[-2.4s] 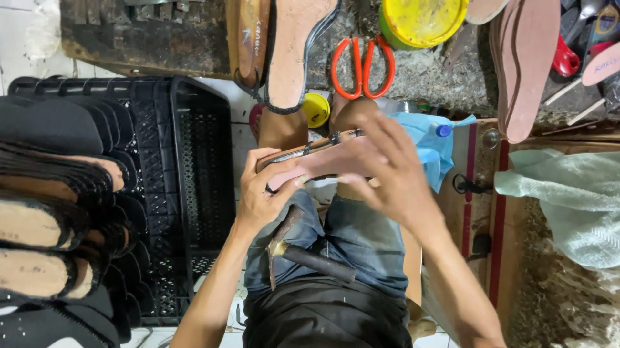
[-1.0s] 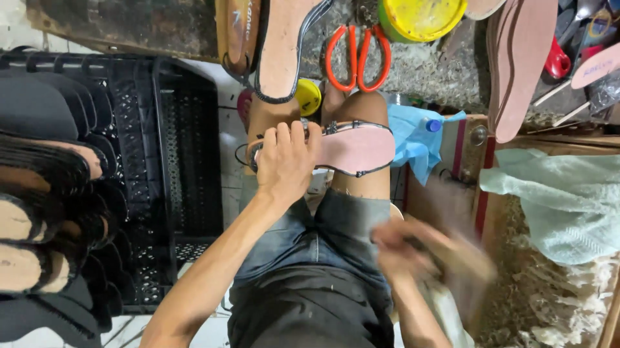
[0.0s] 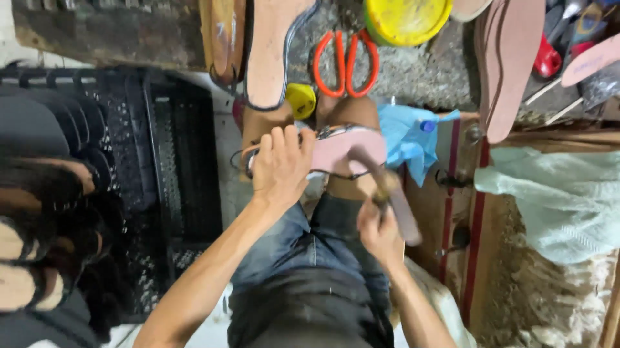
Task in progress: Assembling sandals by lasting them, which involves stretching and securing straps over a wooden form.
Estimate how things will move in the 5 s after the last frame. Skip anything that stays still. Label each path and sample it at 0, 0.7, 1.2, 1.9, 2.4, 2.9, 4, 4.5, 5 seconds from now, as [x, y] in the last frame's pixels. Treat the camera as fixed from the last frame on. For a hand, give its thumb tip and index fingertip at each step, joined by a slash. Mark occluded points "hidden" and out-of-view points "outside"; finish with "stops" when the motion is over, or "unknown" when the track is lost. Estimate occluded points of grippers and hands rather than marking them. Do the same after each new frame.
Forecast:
black strappy sandal with pink underside: [325, 153] [321, 154] [317, 159] [315, 172] [312, 158] [318, 164] [319, 184] [308, 171] [292, 166]
wooden shoe last: hidden hidden hidden hidden hidden hidden [304, 170] [292, 151] [275, 148]
cobbler's hammer: [385, 189] [379, 163] [380, 168] [372, 248] [346, 224] [352, 252] [394, 205] [394, 189] [341, 174]
left hand: [292, 151]/[302, 132] [286, 149]/[300, 132] [285, 152]/[297, 136] [305, 182]/[291, 155] [308, 174]/[287, 150] [309, 181]/[287, 156] [312, 212]/[316, 155] [284, 182]/[257, 150] [281, 175]/[257, 144]
right hand: [383, 212]/[392, 223] [364, 179]/[361, 195] [364, 178]/[358, 208] [344, 242]/[348, 228] [324, 207]/[329, 201] [331, 236]/[333, 231] [374, 192]/[376, 180] [367, 177]/[370, 166] [312, 172]/[309, 166]

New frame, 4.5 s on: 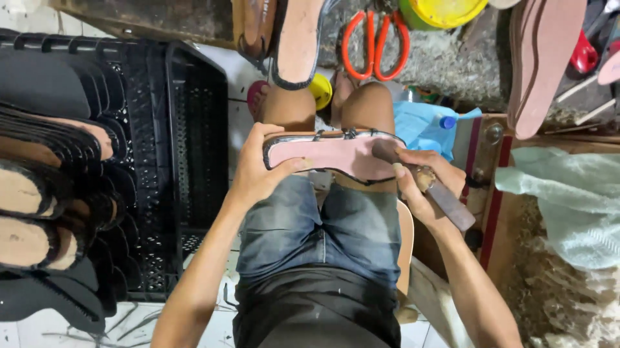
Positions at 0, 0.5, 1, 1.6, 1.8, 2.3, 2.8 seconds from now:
black strappy sandal with pink underside: [334, 156] [318, 150] [303, 142] [325, 148] [325, 145] [307, 149] [347, 148]
wooden shoe last: [320, 134] [302, 130] [302, 132] [308, 128] [305, 126] [297, 135] hidden
cobbler's hammer: [424, 179] [375, 156] [309, 163] [391, 151] [384, 151] [348, 163] [424, 162]
left hand: [308, 165]/[284, 130] [306, 158]/[284, 125] [305, 158]/[286, 130] [306, 156]/[283, 127] [306, 156]/[282, 126] [306, 163]/[281, 133] [312, 146]/[323, 123]
right hand: [397, 166]/[401, 154] [345, 152]/[342, 146] [280, 153]/[278, 150] [361, 147]/[358, 137] [355, 145]/[352, 139] [320, 150]/[319, 147] [395, 168]/[407, 159]

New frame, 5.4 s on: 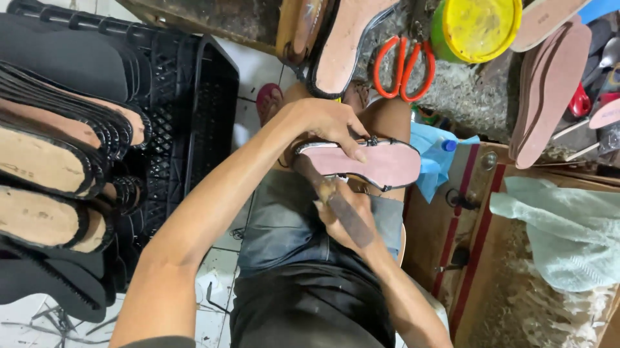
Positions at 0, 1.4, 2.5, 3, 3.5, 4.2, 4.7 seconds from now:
black strappy sandal with pink underside: [358, 163] [360, 156] [340, 165] [347, 170] [352, 197] [361, 213] [345, 212]
wooden shoe last: hidden [280, 170] [297, 163] hidden hidden hidden [249, 221]
cobbler's hammer: [329, 195] [306, 253] stops
orange-handled scissors: [405, 56] [405, 56] [411, 213] [408, 257] [403, 270] [416, 264] [408, 267]
left hand: [366, 158]/[365, 134] [345, 179]/[365, 129] [363, 180]/[414, 145] [336, 201]/[323, 145] [344, 215]/[322, 177] [337, 234]/[339, 194] [322, 226]/[346, 178]
right hand: [317, 198]/[332, 193] [446, 105]/[445, 96] [405, 215]/[421, 214] [436, 287]/[387, 249] [427, 301]/[384, 269] [433, 286]/[400, 261] [414, 285]/[404, 271]

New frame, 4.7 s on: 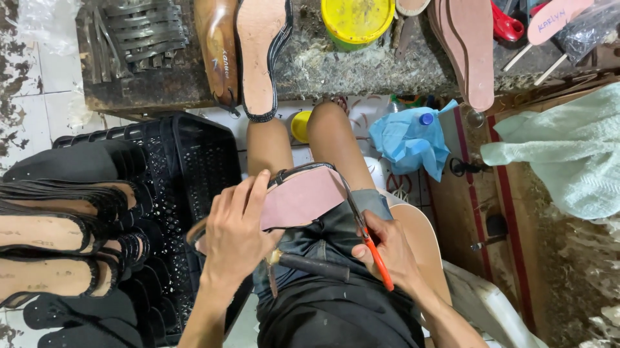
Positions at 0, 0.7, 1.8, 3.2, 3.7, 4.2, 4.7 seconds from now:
black strappy sandal with pink underside: [286, 205] [287, 207] [292, 192] [288, 161] [315, 154] stops
wooden shoe last: [197, 232] [197, 225] hidden [215, 186] [246, 161] [245, 159] [248, 155]
cobbler's hammer: [294, 261] [294, 261] [294, 261] [294, 261] [320, 228] [386, 156] [394, 162]
orange-handled scissors: [367, 238] [370, 238] [376, 230] [323, 64] stops
left hand: [278, 224]/[265, 174] [274, 218]/[279, 177] [281, 215]/[267, 164] [287, 187]/[273, 133] [307, 176]/[306, 129] [298, 165]/[307, 129] [302, 161]/[309, 127]
right hand: [357, 248]/[371, 245] [352, 245]/[369, 239] [370, 244]/[359, 232] [305, 212]/[311, 209] [315, 247]/[320, 225] [374, 181]/[379, 197] [384, 189]/[383, 200]

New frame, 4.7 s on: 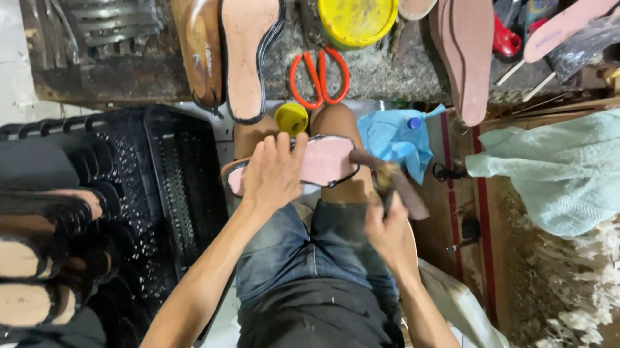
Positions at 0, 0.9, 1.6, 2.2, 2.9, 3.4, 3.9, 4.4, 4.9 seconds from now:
black strappy sandal with pink underside: [308, 162] [311, 159] [310, 160] [295, 151] [244, 192] [62, 163] [302, 179] [338, 234] [306, 227]
wooden shoe last: [233, 165] [237, 165] [235, 166] [289, 184] [254, 218] [269, 235] [249, 218] stops
cobbler's hammer: [387, 179] [377, 194] [395, 163] [289, 269] [293, 283] [297, 298] stops
left hand: [290, 171]/[301, 137] [292, 174]/[301, 135] [291, 176]/[302, 135] [302, 192]/[286, 121] [281, 222]/[276, 191] [66, 203]/[145, 145] [291, 244]/[297, 206] [288, 256]/[297, 226] [263, 236]/[291, 190]
right hand: [376, 206]/[375, 216] [368, 219]/[365, 223] [381, 175]/[371, 197] [295, 282]/[307, 260] [277, 264]/[304, 222] [313, 267]/[323, 227] [317, 269]/[319, 254] [416, 207]/[400, 196] [330, 311]/[325, 233]

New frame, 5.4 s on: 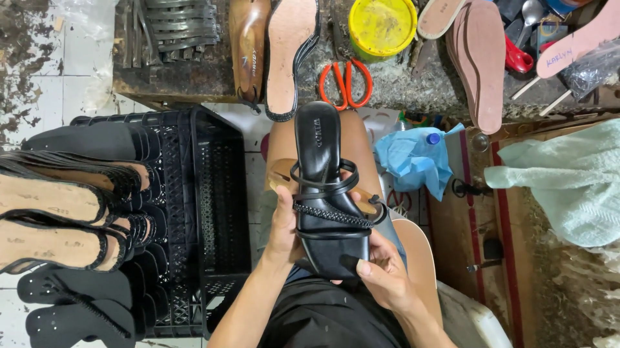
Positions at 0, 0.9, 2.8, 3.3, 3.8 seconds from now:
black strappy sandal with pink underside: [327, 193] [336, 181] hidden hidden hidden
wooden shoe last: [283, 176] [283, 176] hidden hidden [358, 168]
left hand: [281, 187]/[343, 173] [288, 163]/[330, 148] unknown
right hand: [358, 263]/[339, 233] [362, 251]/[359, 227] unknown

